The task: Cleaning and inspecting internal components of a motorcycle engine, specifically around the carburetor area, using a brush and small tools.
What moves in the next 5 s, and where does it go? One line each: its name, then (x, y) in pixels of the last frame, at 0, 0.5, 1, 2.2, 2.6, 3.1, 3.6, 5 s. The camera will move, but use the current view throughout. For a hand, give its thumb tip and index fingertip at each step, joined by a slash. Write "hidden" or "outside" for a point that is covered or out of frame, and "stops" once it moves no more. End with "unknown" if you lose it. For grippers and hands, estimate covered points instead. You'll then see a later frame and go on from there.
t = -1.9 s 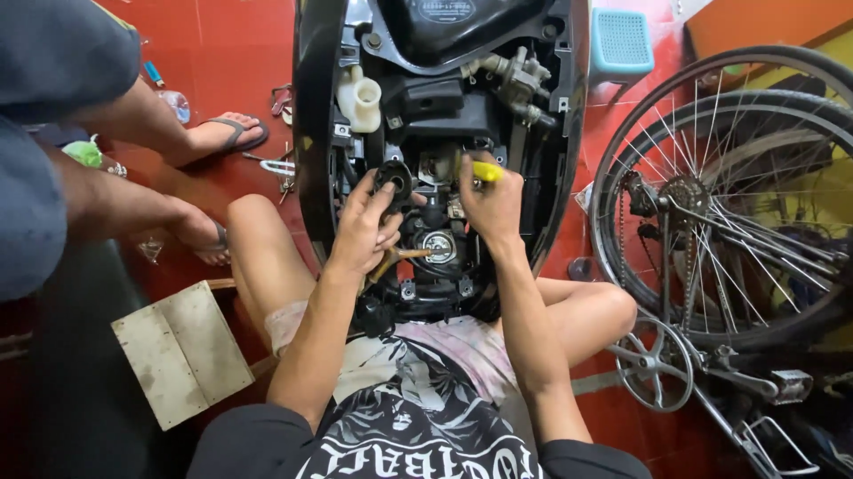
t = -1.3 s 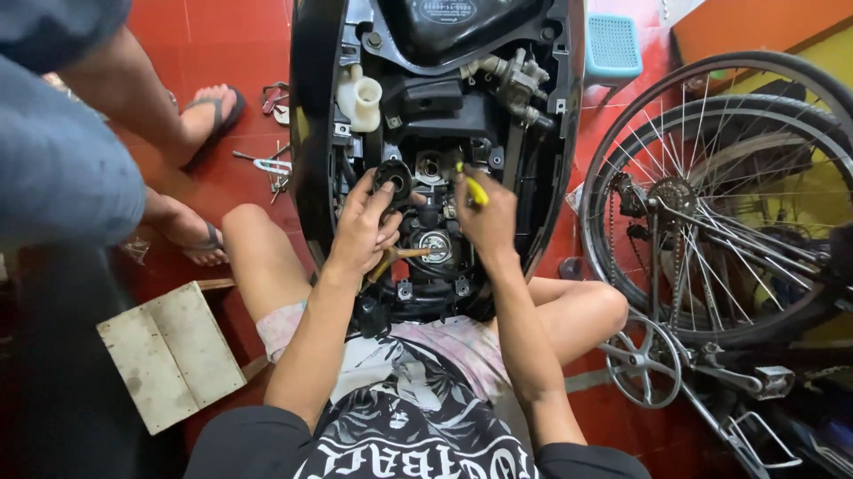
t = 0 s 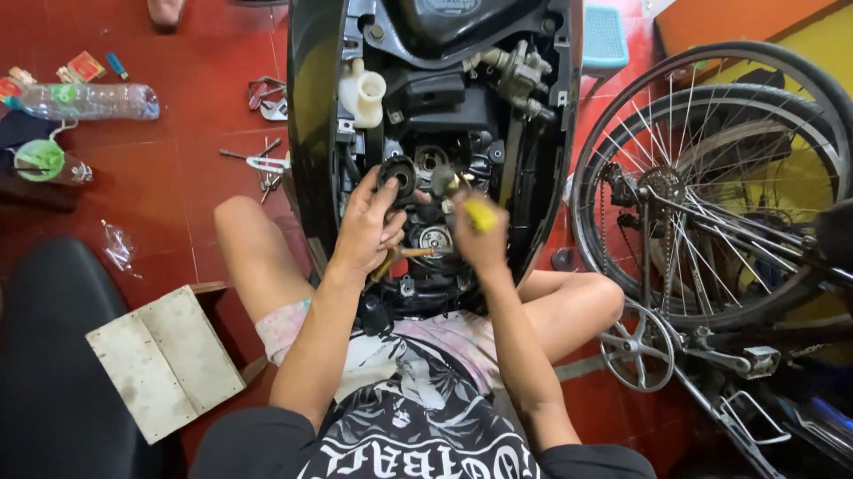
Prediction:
yellow-handled paintbrush: (465, 204) (465, 210) (482, 204) (469, 218) (469, 213) (472, 208) (466, 214) (477, 238)
right hand: (457, 196)/(455, 206) (461, 203)/(459, 212) (478, 195)/(471, 197) (462, 216)/(462, 208) (465, 210)/(463, 207) (464, 205)/(463, 197) (454, 215)/(450, 209) (469, 237)/(465, 231)

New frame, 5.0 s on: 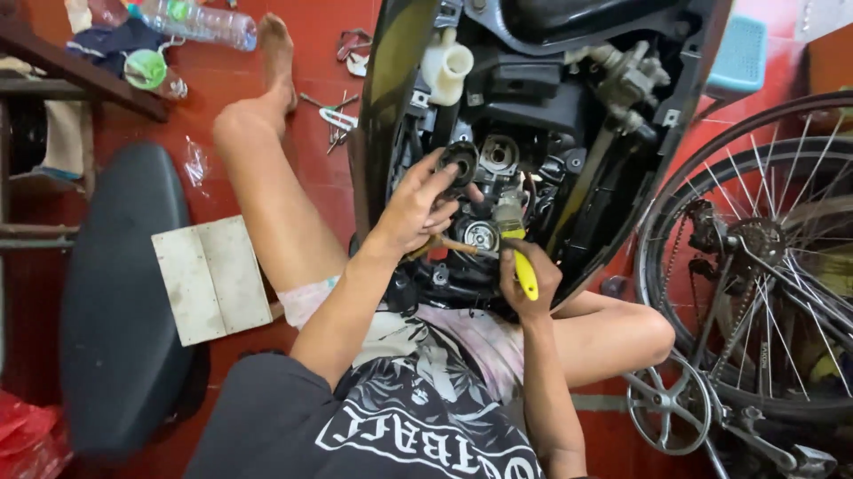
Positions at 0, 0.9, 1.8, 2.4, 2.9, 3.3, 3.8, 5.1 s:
yellow-handled paintbrush: (517, 250) (520, 249) (504, 198) (526, 188) (521, 182) (523, 174) (528, 179) (514, 177)
right hand: (509, 247)/(506, 240) (514, 249)/(511, 241) (492, 198)/(492, 184) (524, 180)/(512, 179) (516, 160)/(504, 173) (514, 156)/(510, 178) (519, 155)/(510, 171) (506, 168)/(516, 149)

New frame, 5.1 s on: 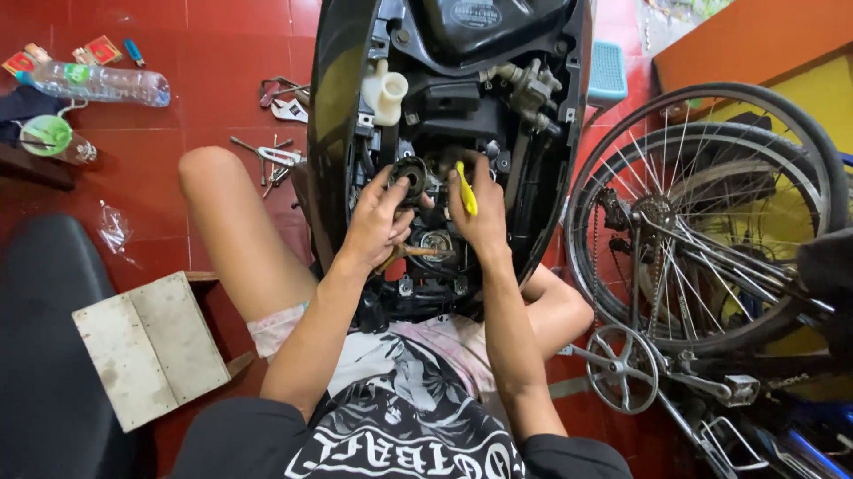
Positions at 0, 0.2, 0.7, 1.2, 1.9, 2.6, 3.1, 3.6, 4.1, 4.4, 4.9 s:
yellow-handled paintbrush: (462, 182) (459, 197) (532, 218) (497, 233) (528, 243) (558, 271) (482, 216) (479, 225) (475, 229) stops
round black carburetor diaphragm: (409, 176) (413, 180) (448, 194) (450, 203) (449, 204) (446, 206) (442, 206) (445, 214) (444, 219) (441, 218) (446, 224)
left hand: (402, 182)/(412, 171) (405, 182)/(417, 172) (440, 213)/(442, 181) (444, 219)/(448, 184) (427, 207)/(445, 187) (433, 208)/(444, 195) (426, 200)/(443, 195) (421, 203)/(437, 222) (433, 205)/(440, 220) (431, 202)/(438, 222) (439, 211)/(444, 226)
right hand: (454, 175)/(459, 158) (454, 184)/(452, 182) (524, 208)/(521, 191) (499, 214)/(486, 208) (543, 235)/(533, 220) (580, 261)/(566, 244) (459, 209)/(464, 200) (471, 210)/(458, 216) (464, 216)/(452, 222) (456, 227)/(454, 225) (463, 219)/(452, 227)

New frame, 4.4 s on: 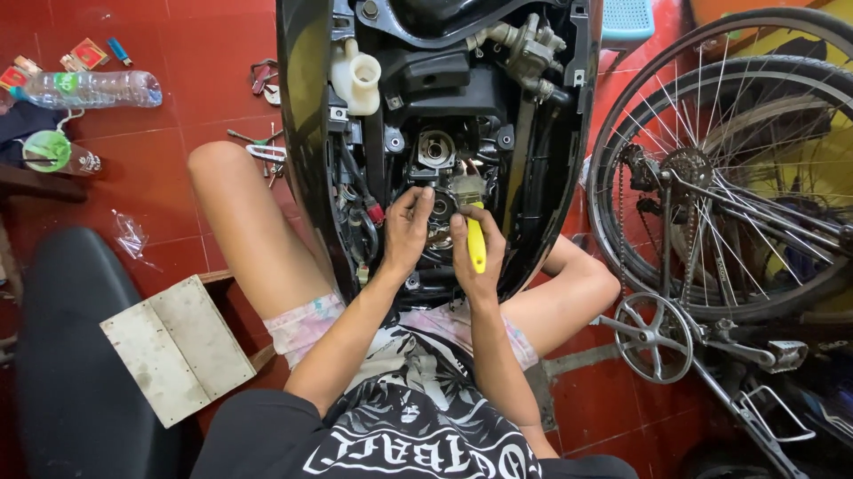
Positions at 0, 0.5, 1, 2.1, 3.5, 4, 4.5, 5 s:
yellow-handled paintbrush: (473, 222) (477, 219) (475, 218) (476, 218) (468, 214) (473, 206) stops
left hand: (428, 190)/(438, 210) (438, 199)/(445, 214) (433, 197)/(430, 230) (443, 212)/(437, 184) (434, 206)/(440, 196) (432, 203)/(441, 192) (434, 205)/(439, 188) (439, 206)/(439, 188)
right hand: (457, 216)/(455, 214) (464, 206)/(453, 216) (460, 201)/(454, 214) (463, 211)/(459, 207) (453, 219)/(451, 210) (460, 214)/(457, 202) (447, 215)/(458, 200) (450, 209)/(460, 193)

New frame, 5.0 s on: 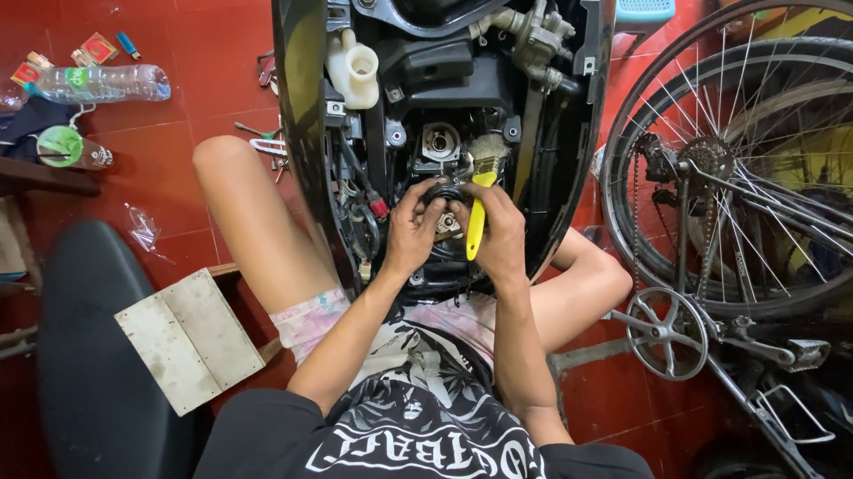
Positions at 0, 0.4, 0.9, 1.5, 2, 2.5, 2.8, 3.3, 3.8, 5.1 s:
yellow-handled paintbrush: (480, 197) (482, 199) (477, 206) (479, 209) (479, 208) (508, 228) (486, 243) (503, 237) (513, 214) (509, 241)
round black carburetor diaphragm: (448, 197) (442, 195) (439, 194) (438, 197) (437, 197) (436, 188) (440, 193) (442, 191) (441, 199) (436, 178)
left hand: (441, 201)/(441, 182) (439, 202)/(437, 181) (437, 201)/(440, 183) (438, 200)/(437, 184) (430, 198)/(434, 183) (420, 199)/(434, 182) (418, 203)/(436, 180) (418, 202)/(439, 174) (453, 228)/(442, 186) (437, 199)/(447, 204)
right hand: (452, 205)/(461, 188) (457, 202)/(459, 189) (456, 207)/(457, 201) (460, 207)/(457, 204) (464, 203)/(457, 201) (504, 224)/(490, 207) (475, 231)/(455, 227) (493, 224)/(480, 222) (520, 207)/(506, 197) (513, 230)/(496, 213)

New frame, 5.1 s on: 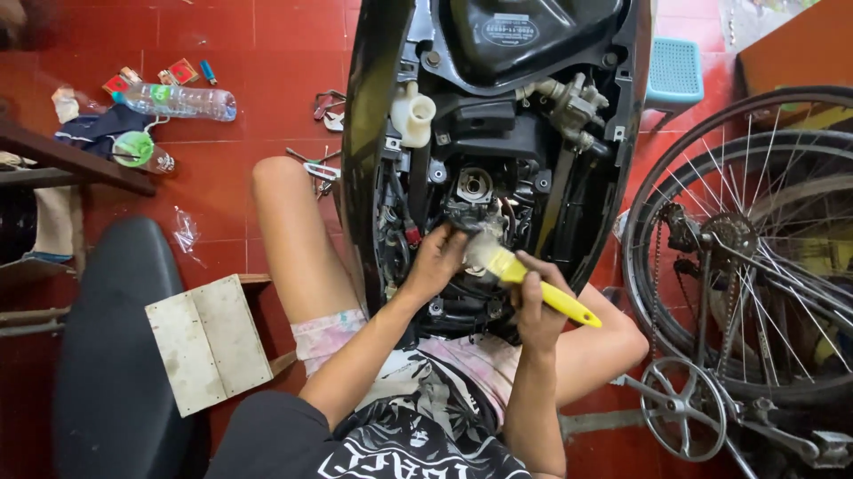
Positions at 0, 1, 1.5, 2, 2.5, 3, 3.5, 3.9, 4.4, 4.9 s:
yellow-handled paintbrush: (529, 281) (538, 274) (554, 273) (524, 265) (507, 260) (507, 261) (510, 257) (515, 258) (521, 256) (522, 263)
round black carburetor diaphragm: (465, 217) (473, 218) (464, 216) (462, 218) (481, 259) (485, 274) (489, 281) (490, 284) (492, 286) (489, 279)
left hand: (464, 235)/(473, 241) (470, 241)/(476, 226) (475, 242)/(471, 230) (476, 238)/(476, 232) (478, 257)/(484, 253) (478, 262)/(488, 255) stops
right hand: (534, 270)/(518, 253) (545, 263)/(529, 247) (570, 264)/(550, 249) (500, 261)/(494, 253) (490, 266)/(485, 263) (481, 271)/(487, 267) (474, 278)/(489, 259) (477, 273)/(492, 261) (483, 264)/(494, 262) (485, 272)/(496, 267)

